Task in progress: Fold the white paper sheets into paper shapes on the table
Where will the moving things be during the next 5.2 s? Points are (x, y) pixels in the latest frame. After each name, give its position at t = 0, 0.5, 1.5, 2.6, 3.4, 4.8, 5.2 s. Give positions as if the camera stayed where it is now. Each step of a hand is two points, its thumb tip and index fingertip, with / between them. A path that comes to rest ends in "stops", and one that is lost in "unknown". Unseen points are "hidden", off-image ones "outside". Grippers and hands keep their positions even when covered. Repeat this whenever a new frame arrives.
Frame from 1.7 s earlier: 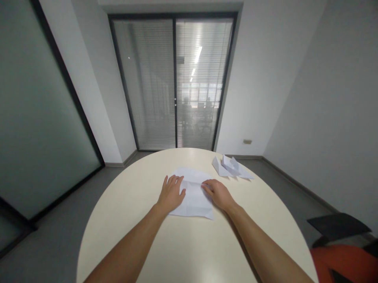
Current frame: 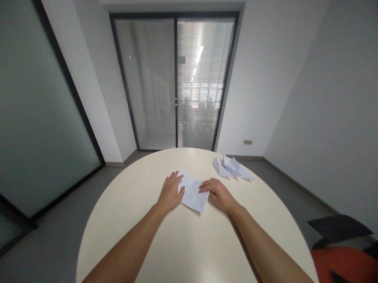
white paper sheet: (192, 193) (194, 200) (194, 199) (195, 198) (193, 200) (195, 201) (198, 198)
left hand: (181, 187)/(183, 177) (187, 193)/(187, 190) (190, 195)/(193, 185) (192, 196)/(192, 185) (192, 196)/(189, 184) (190, 195)/(189, 185) (196, 198)/(196, 187)
right hand: (209, 191)/(199, 192) (194, 192)/(189, 185) (192, 201)/(192, 185) unknown

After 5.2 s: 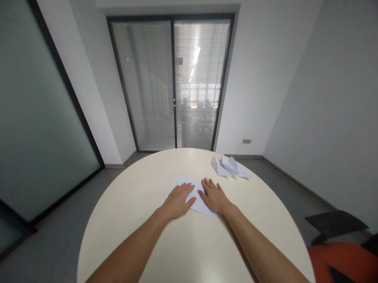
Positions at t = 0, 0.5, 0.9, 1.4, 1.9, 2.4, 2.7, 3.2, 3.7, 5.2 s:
white paper sheet: (196, 197) (189, 190) (192, 190) (191, 184) (197, 179) (197, 175) (199, 187) (193, 191) (190, 188) (188, 182)
left hand: (194, 197)/(194, 186) (186, 189)/(186, 184) (192, 202)/(193, 190) (189, 191)/(191, 189) (183, 185)/(183, 188) (183, 178)/(182, 182) (181, 180)/(180, 171) (189, 192)/(192, 192) (194, 206)/(193, 188) (186, 192)/(190, 186)
right hand: (200, 191)/(202, 181) (191, 203)/(190, 186) (193, 204)/(194, 184) (201, 199)/(196, 188) (211, 176)/(210, 180) (217, 170)/(219, 172) (215, 171)/(215, 174) (201, 183)/(199, 178) (197, 189)/(193, 186) (187, 197)/(187, 185)

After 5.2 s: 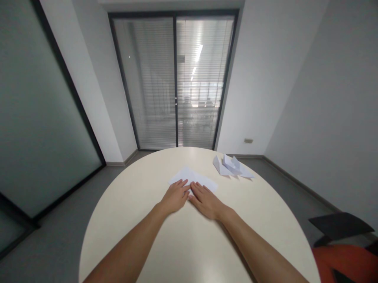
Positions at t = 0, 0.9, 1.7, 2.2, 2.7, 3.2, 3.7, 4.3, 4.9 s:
white paper sheet: (191, 182) (194, 187) (187, 184) (188, 183) (190, 184) (190, 184) (190, 185) (195, 187) (194, 189)
left hand: (189, 191)/(192, 185) (196, 200)/(197, 191) (190, 192)/(193, 187) (190, 188)/(192, 188) (184, 180)/(189, 181) (182, 179)/(185, 182) (183, 186)/(186, 179) (195, 198)/(198, 193) (193, 197)/(193, 185)
right hand: (189, 197)/(190, 184) (201, 192)/(197, 183) (195, 201)/(190, 190) (194, 198)/(190, 191) (197, 193)/(192, 191) (197, 193)/(195, 193) (199, 194)/(192, 187) (199, 193)/(197, 193) (198, 201)/(194, 185)

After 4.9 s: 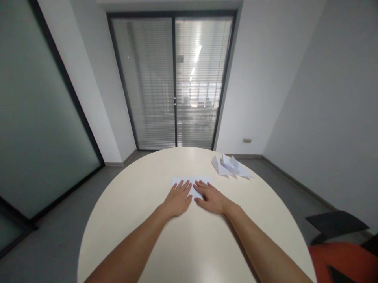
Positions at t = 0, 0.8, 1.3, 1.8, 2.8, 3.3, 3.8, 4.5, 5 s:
left hand: (191, 196)/(192, 185) (193, 198)/(192, 186) (197, 203)/(196, 192) (191, 195)/(193, 193) (195, 198)/(194, 189) (191, 192)/(193, 190) (184, 186)/(186, 188) (184, 188)/(187, 188) (183, 187)/(188, 185)
right hand: (196, 200)/(193, 184) (201, 189)/(200, 182) (201, 189)/(202, 181) (203, 189)/(206, 191) (199, 190)/(198, 186) (200, 193)/(198, 189) (205, 185)/(202, 178) (204, 187)/(199, 184) (192, 198)/(189, 186)

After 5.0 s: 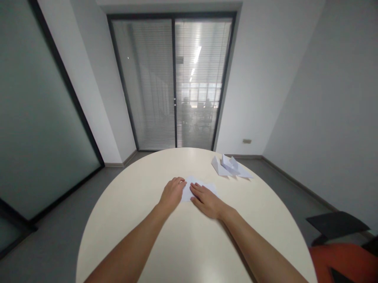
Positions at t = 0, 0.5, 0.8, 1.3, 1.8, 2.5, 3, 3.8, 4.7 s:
left hand: (183, 187)/(188, 186) (191, 194)/(192, 190) (191, 195)/(193, 188) (191, 195)/(193, 187) (192, 196)/(193, 187) (191, 194)/(189, 185) (189, 190)/(189, 186) (187, 184)/(188, 185) (187, 183)/(180, 167)
right hand: (192, 199)/(189, 187) (194, 195)/(194, 184) (196, 195)/(197, 183) (199, 192)/(201, 181) (197, 194)/(198, 183) (197, 194)/(198, 184) (202, 191)/(196, 189) (201, 189)/(200, 177) (204, 178)/(202, 173)

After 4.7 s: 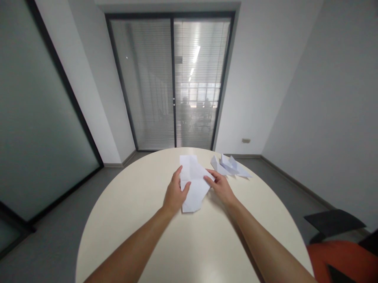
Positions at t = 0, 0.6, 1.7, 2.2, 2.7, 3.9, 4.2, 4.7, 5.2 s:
white paper sheet: (194, 182) (199, 199) (197, 189) (193, 188) (192, 187) (193, 186) stops
left hand: (187, 182)/(180, 166) (195, 197)/(198, 190) (193, 202)/(192, 188) (183, 191)/(179, 186) (181, 190)/(182, 188) (192, 193)/(185, 189) stops
right hand: (204, 177)/(202, 172) (203, 184)/(201, 178) (204, 190)/(202, 182) (199, 193)/(198, 186) (198, 196)/(195, 189) (204, 187)/(201, 186) (212, 185)/(213, 186) (211, 184)/(211, 183) (212, 184)/(208, 181)

